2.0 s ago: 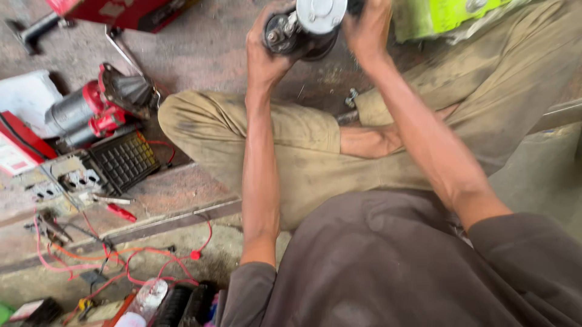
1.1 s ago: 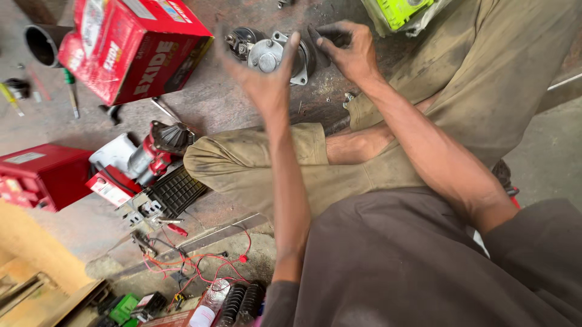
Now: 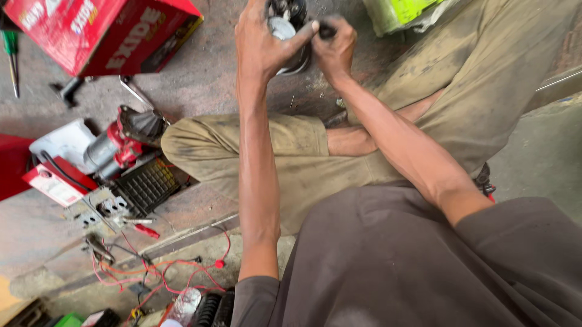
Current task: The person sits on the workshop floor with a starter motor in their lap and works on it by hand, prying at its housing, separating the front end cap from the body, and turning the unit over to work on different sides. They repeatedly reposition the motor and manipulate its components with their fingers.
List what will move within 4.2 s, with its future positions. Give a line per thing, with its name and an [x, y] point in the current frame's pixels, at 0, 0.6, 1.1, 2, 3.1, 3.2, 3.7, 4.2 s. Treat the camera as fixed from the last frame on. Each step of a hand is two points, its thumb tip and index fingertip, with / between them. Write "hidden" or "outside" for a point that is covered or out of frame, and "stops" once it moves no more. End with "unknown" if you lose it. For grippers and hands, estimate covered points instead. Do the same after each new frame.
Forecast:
black and silver starter motor: [287, 32] [288, 39] [290, 38] [290, 45] [283, 36] stops
left hand: [314, 23]/outside [309, 28]/[279, 7] [310, 24]/[282, 8] [272, 20]/[266, 22] outside stops
right hand: [311, 32]/[316, 31] [314, 35]/[318, 30] [313, 38]/[317, 31] [306, 31]/[315, 26] [301, 29]/[306, 22] [302, 26]/[310, 17] [304, 31]/[312, 26] [304, 31]/[307, 22]

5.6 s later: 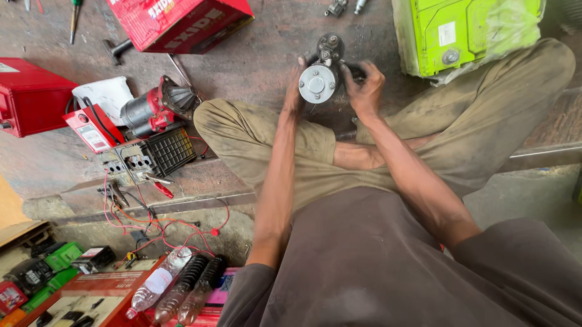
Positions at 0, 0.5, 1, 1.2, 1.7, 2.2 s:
left hand: [300, 53]/[319, 48] [338, 71]/[325, 26] [332, 72]/[321, 28] stops

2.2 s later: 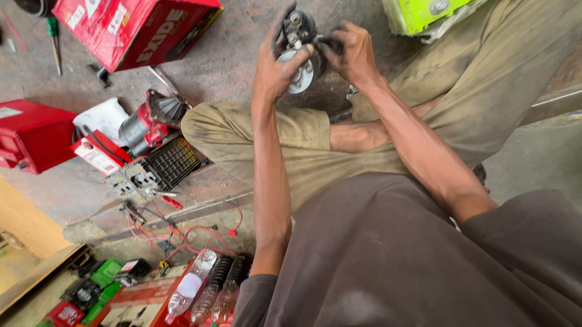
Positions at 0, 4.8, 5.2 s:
left hand: [309, 51]/[291, 7] [315, 38]/[294, 14] [313, 10]/outside

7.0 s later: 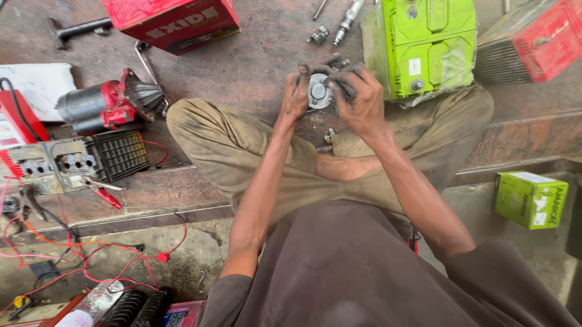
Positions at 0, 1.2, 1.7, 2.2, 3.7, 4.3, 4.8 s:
black and silver starter motor: [321, 89] [332, 115] [333, 119] [335, 118] [338, 112] stops
left hand: [301, 63]/[331, 72] [324, 111]/[326, 76] [345, 136]/[341, 101] [349, 134]/[342, 100] [348, 121]/[343, 95] [350, 119]/[344, 95] [351, 116]/[346, 94]
right hand: [334, 85]/[337, 77] [351, 100]/[355, 95] [351, 113]/[355, 108] [350, 118]/[353, 113] [340, 115]/[346, 112] [334, 122]/[338, 116] [332, 124]/[336, 119]

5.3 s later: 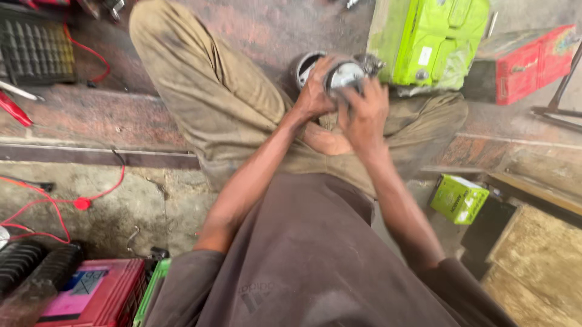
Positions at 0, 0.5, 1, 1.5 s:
left hand: [350, 94]/[350, 62] [341, 105]/[355, 52] [328, 102]/[354, 67] [329, 104]/[353, 66]
right hand: [337, 91]/[336, 82] [351, 76]/[345, 67] [342, 91]/[344, 82] [359, 93]/[352, 84]

